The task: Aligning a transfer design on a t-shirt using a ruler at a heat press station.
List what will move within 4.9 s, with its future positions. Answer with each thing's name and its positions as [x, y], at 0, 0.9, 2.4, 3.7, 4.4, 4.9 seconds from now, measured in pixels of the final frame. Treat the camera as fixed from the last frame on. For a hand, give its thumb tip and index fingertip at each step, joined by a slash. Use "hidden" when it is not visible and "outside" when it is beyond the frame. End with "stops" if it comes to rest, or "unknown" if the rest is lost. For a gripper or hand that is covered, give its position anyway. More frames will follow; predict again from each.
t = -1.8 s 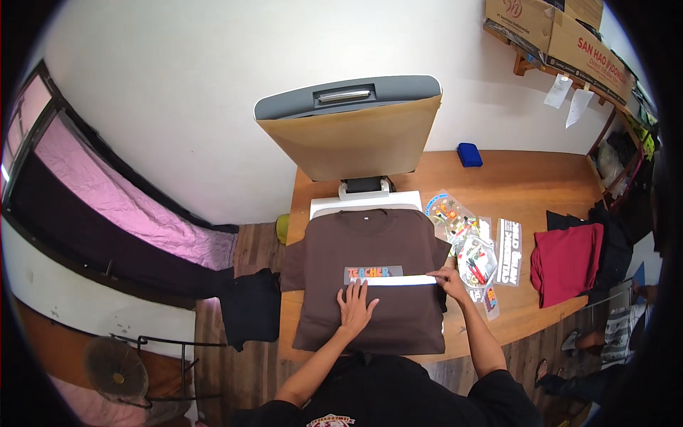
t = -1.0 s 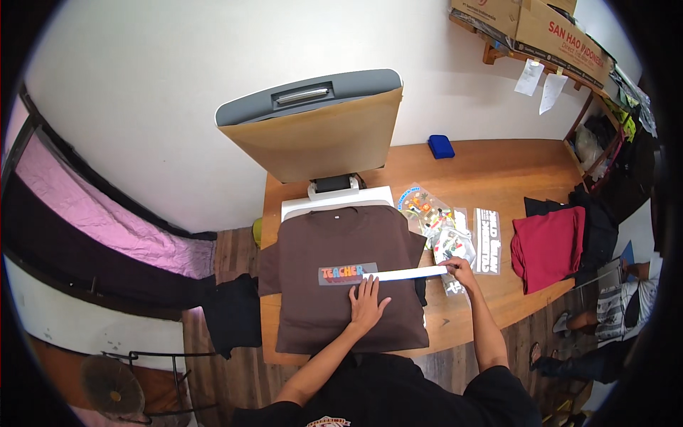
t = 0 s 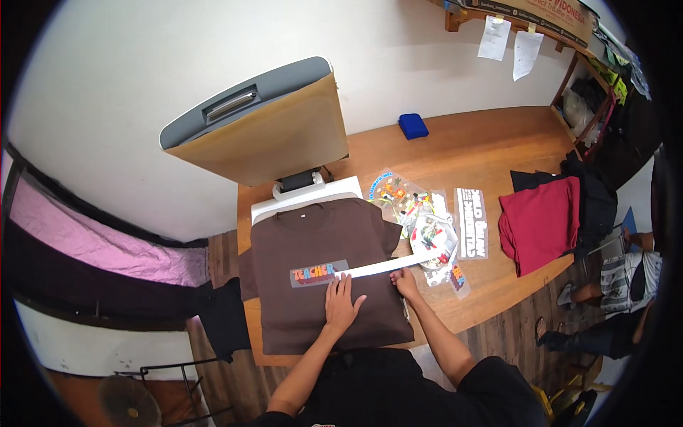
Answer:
metal ruler: hidden [383, 267] [388, 266] [389, 266] [393, 271] [359, 298]
right hand: [393, 270]/[392, 267] [400, 267]/[402, 258] [414, 255]/[413, 256] [415, 255]/[413, 256] [422, 270]/[420, 266] [387, 307]/[388, 299]

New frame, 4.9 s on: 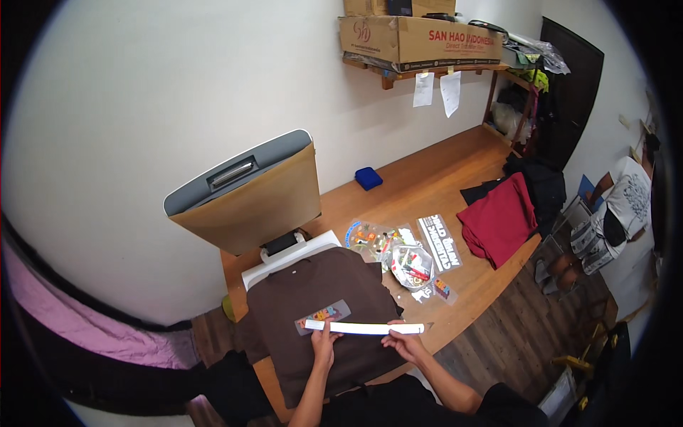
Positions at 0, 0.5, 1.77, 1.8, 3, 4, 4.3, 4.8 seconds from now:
metal ruler: [364, 329] [349, 337] [323, 320] [324, 320] [322, 334] [322, 334] [320, 330] [318, 326]
left hand: [323, 321]/[331, 318] [319, 329]/[328, 324] [298, 339]/[290, 324] [302, 338]/[293, 320] [307, 341]/[301, 329] [300, 331]/[297, 317] stops
right hand: [391, 328]/[389, 323] [385, 351]/[383, 341] [343, 354]/[339, 340] [341, 355]/[338, 341] [349, 319]/[342, 311] [337, 367]/[336, 344] [330, 369]/[329, 346] [329, 367]/[328, 344]

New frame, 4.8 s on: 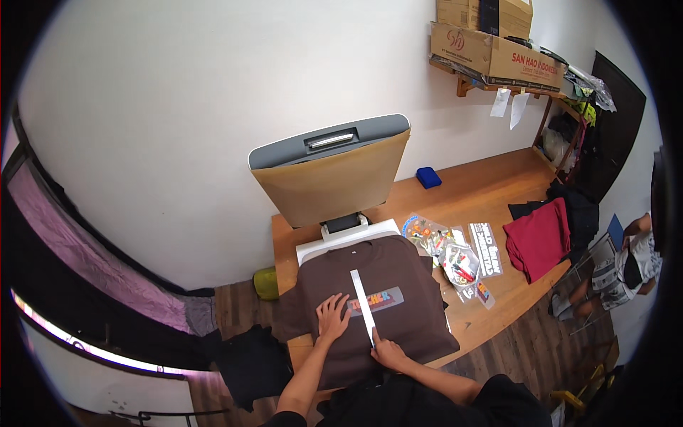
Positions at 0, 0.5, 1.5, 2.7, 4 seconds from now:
right hand: [367, 352]/[371, 328] [367, 352]/[372, 328] [368, 345]/[374, 327] [387, 307]/[386, 297] [385, 304]/[385, 295]

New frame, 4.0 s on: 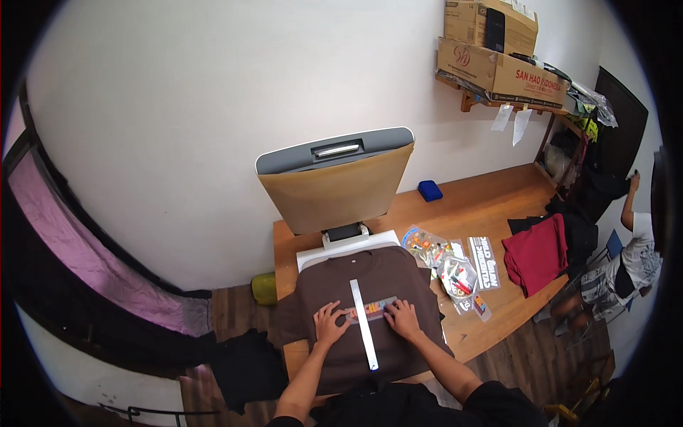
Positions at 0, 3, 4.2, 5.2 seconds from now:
left hand: [344, 320]/[341, 312] [347, 323]/[345, 313] [347, 337]/[342, 325] [345, 336]/[338, 325]
right hand: [383, 313]/[383, 304] outside/[550, 420] [383, 331]/[383, 325] [411, 356]/[416, 353]

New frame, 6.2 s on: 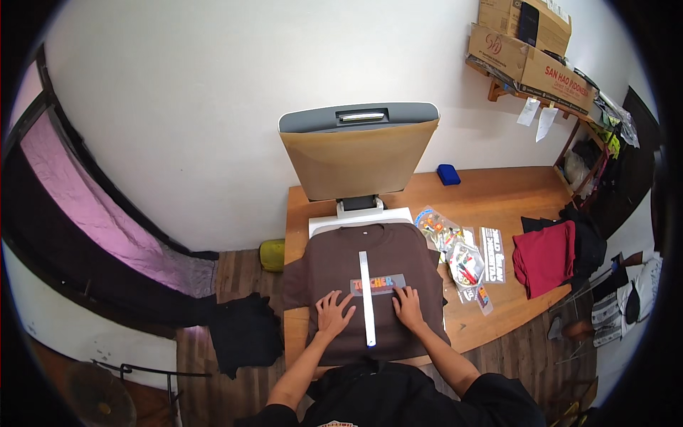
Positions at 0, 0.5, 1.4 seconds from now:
left hand: [348, 308]/[346, 294] [331, 310]/[325, 295] unknown
right hand: [393, 298]/[395, 287] [365, 341]/[378, 314] [367, 340]/[378, 318]

